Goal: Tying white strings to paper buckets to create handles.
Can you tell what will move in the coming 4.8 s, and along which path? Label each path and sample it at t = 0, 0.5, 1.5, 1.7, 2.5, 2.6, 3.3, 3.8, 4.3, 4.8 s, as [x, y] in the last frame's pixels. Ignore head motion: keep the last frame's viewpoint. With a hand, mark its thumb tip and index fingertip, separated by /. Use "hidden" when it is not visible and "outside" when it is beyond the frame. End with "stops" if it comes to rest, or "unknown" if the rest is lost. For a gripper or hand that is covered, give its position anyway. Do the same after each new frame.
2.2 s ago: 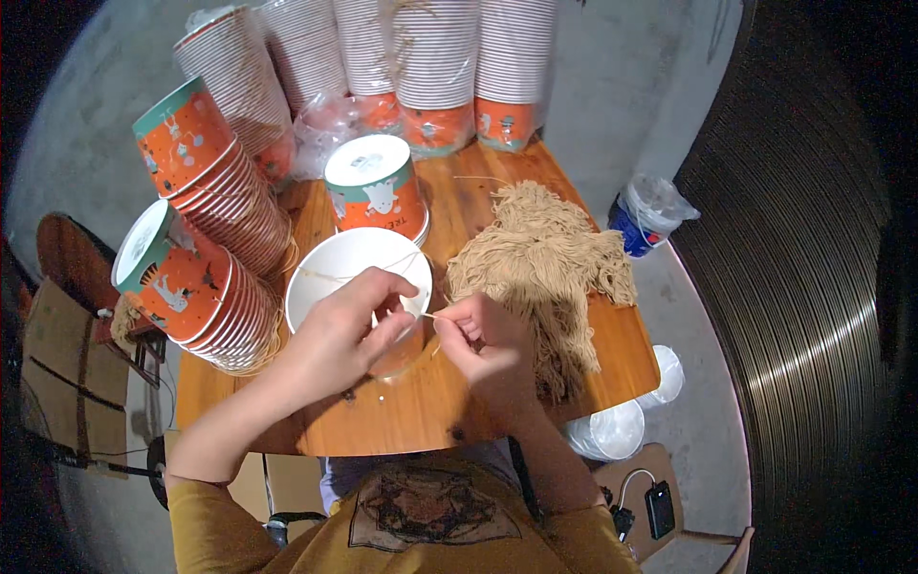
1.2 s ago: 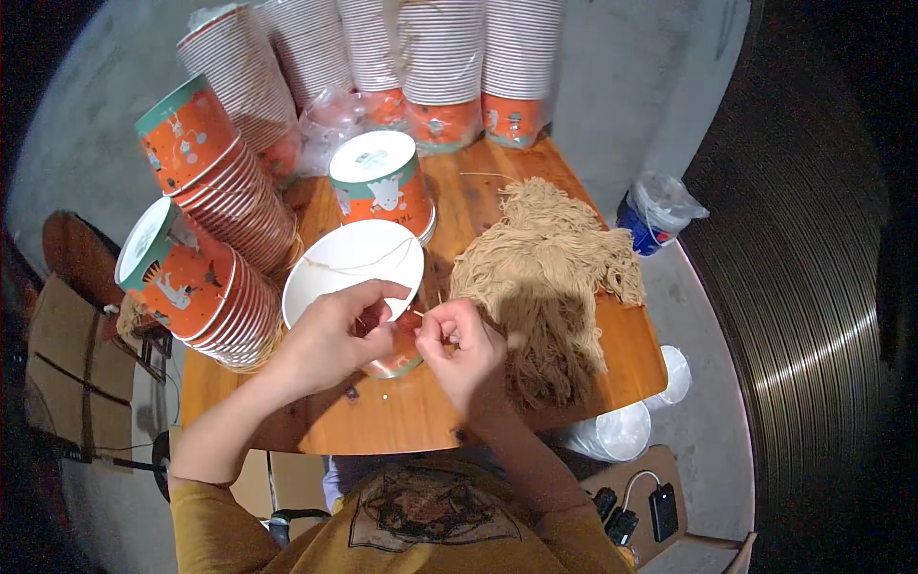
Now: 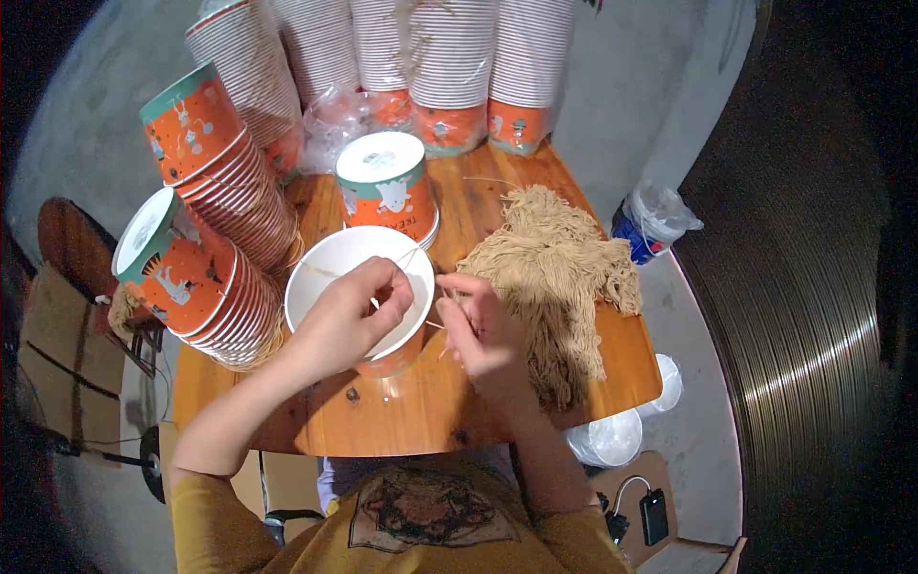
thin beige string: [406, 264] [396, 274] [426, 289] [436, 295] [427, 316] stops
left hand: [407, 300]/[399, 297] [419, 318]/[423, 293] [439, 316]/[444, 327] [439, 314]/[445, 325] [422, 318]/[433, 302] [423, 317]/[434, 302] [421, 315]/[427, 300] [425, 316]/[429, 296] [427, 323]/[426, 314] [424, 325]/[427, 311]
right hand: [440, 310]/[445, 291] [420, 308]/[426, 306] [469, 302]/[469, 294] [457, 319]/[464, 315] [427, 334]/[431, 329] [424, 336]/[427, 330] [433, 332]/[435, 325] [456, 312]/[454, 310] [454, 320]/[462, 313] [448, 325]/[456, 317]

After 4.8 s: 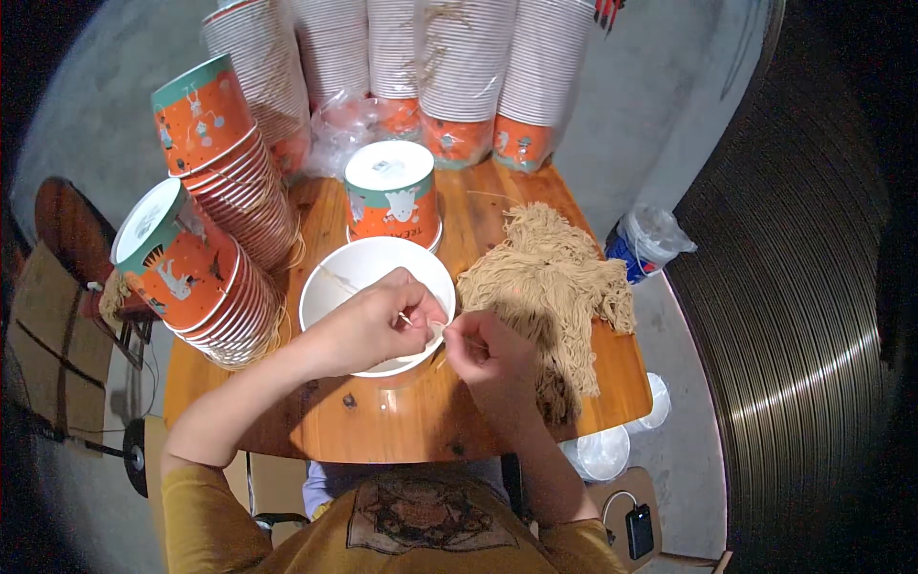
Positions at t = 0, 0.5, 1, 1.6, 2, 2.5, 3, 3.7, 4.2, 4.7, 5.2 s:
left hand: [427, 335]/[430, 322] [405, 335]/[429, 310] [428, 340]/[425, 329] [427, 333]/[425, 327] [434, 336]/[437, 314] [431, 337]/[441, 310] [433, 333]/[428, 311] [438, 328]/[436, 327] [435, 335]/[444, 332] [441, 329]/[447, 331] [442, 331]/[448, 333]

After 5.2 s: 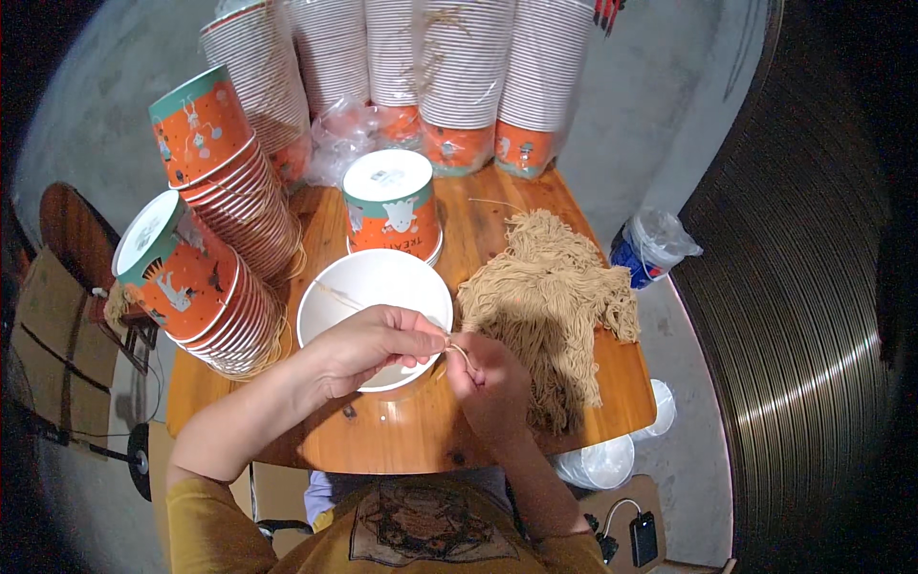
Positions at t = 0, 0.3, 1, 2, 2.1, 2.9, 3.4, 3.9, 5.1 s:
orange paper bucket with white interior: [374, 319] [375, 319] [375, 319] [374, 318] [375, 320] [379, 322] [372, 320] [383, 321] [336, 320]
thin beige string: [449, 343] [445, 345] [444, 340] [441, 335] [441, 333] [444, 338] [433, 311] [446, 326] [403, 331]
left hand: [440, 344]/[446, 345] [437, 341]/[443, 342] [437, 343]/[439, 340] [435, 336]/[428, 339] [437, 334]/[432, 335] [433, 345]/[437, 343] [420, 318]/[419, 314] [427, 326]/[430, 328] [402, 320]/[403, 325]
right hand: [452, 353]/[452, 337] [456, 353]/[453, 342] [451, 345]/[454, 343] [451, 342]/[451, 342] [454, 341]/[454, 340] [456, 324]/[455, 318] [456, 328]/[458, 320] [467, 345]/[471, 335] [425, 345]/[418, 335]

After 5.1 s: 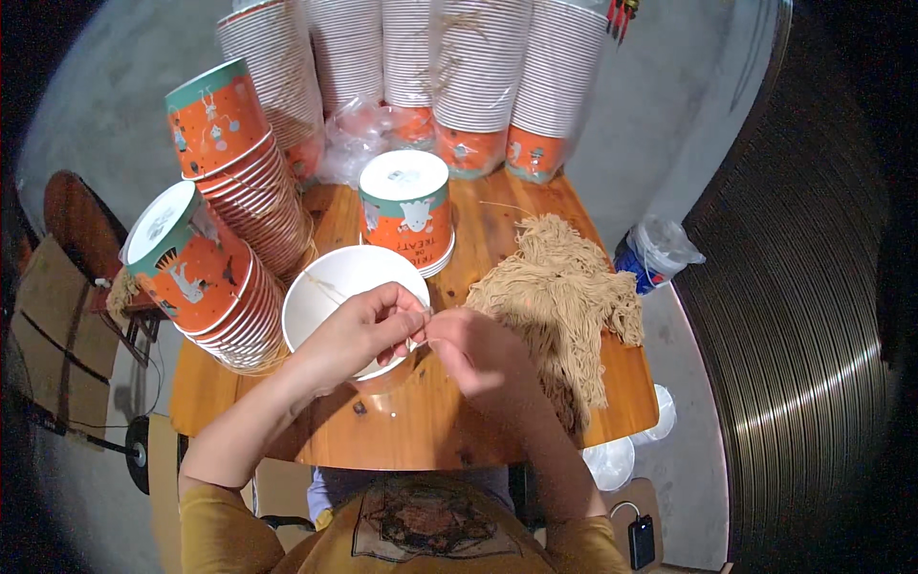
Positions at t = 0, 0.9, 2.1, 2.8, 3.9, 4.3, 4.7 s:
orange paper bucket with white interior: [356, 316] [365, 316] [374, 316] stops
thin beige string: [422, 329] [434, 316] [440, 334] [452, 330] [442, 337] stops
left hand: [421, 318]/[422, 323] [430, 336]/[433, 340] [433, 330]/[439, 329] [436, 345]/[434, 319] [433, 336]/[430, 333] [431, 340]/[423, 336] [434, 345]/[437, 317]
right hand: [443, 343]/[437, 333] [447, 305]/[442, 302] [437, 352]/[441, 350] [477, 328]/[470, 317] [450, 340]/[460, 342] [447, 348]/[454, 345] [453, 342]/[455, 343]

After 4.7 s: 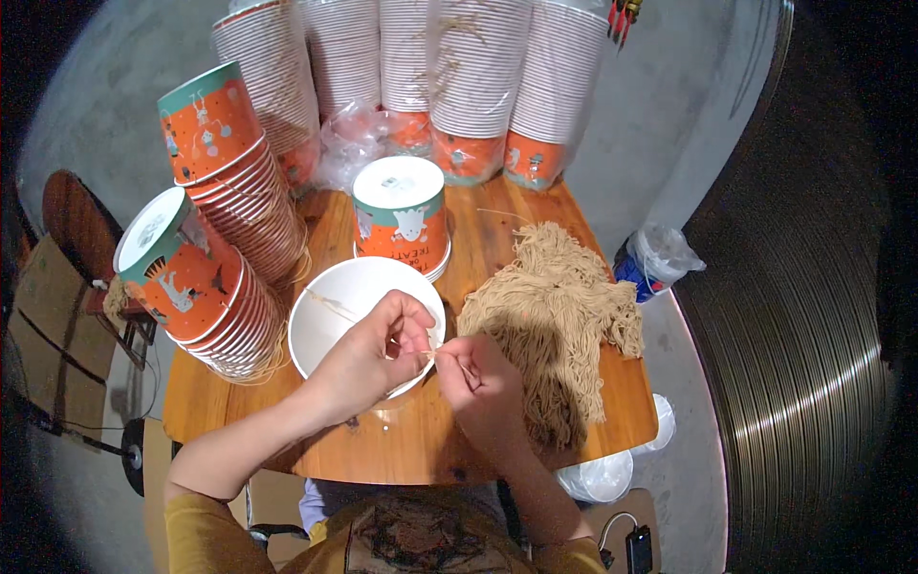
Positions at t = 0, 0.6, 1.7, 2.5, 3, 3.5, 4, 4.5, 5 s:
thin beige string: [432, 350] [432, 345] [436, 348] [439, 356] [446, 356] stops
left hand: [424, 359]/[428, 331] [428, 355]/[426, 318] [420, 351]/[418, 344] [431, 364]/[427, 356] stops
right hand: [444, 356]/[446, 357] [447, 349]/[448, 342] [452, 353]/[455, 348] [456, 353]/[457, 348] [455, 365]/[461, 356] [458, 362]/[463, 360] [470, 365]/[483, 346] [454, 368]/[467, 359] [460, 385]/[469, 382]

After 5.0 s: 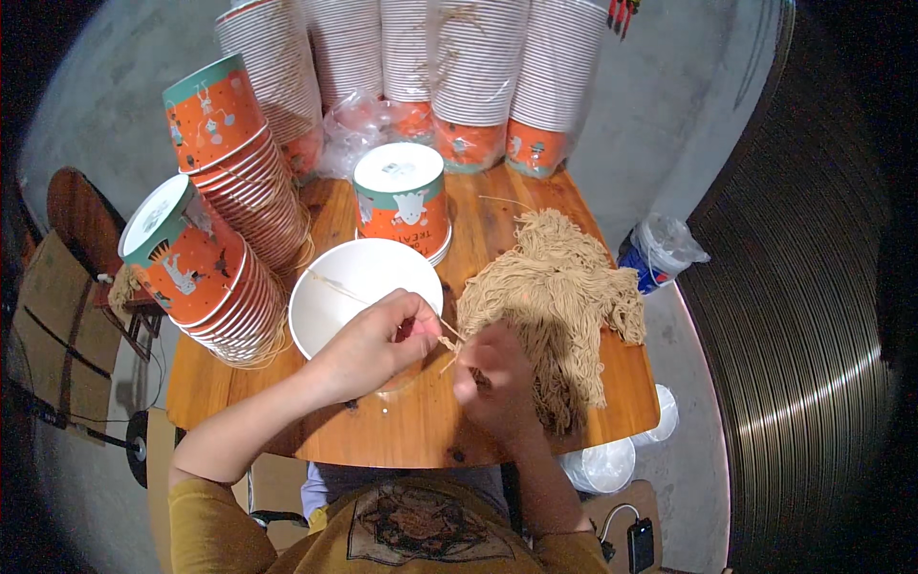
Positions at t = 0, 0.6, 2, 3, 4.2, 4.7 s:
orange paper bucket with white interior: [366, 309] [368, 308] [372, 305] [406, 309] [391, 312] [205, 396]
thin beige string: [449, 337] [448, 327] [436, 322] [396, 307] [404, 289] hidden
left hand: [431, 341]/[427, 336] [429, 343]/[426, 338] [427, 337]/[418, 334] [362, 363]/[364, 348] [350, 364]/[354, 346] [159, 279]/[170, 266]
right hand: [460, 366]/[468, 363] [459, 350]/[466, 338] [447, 345]/[451, 340] [407, 308]/[412, 305] [409, 285]/[412, 276] [293, 326]/[301, 336]

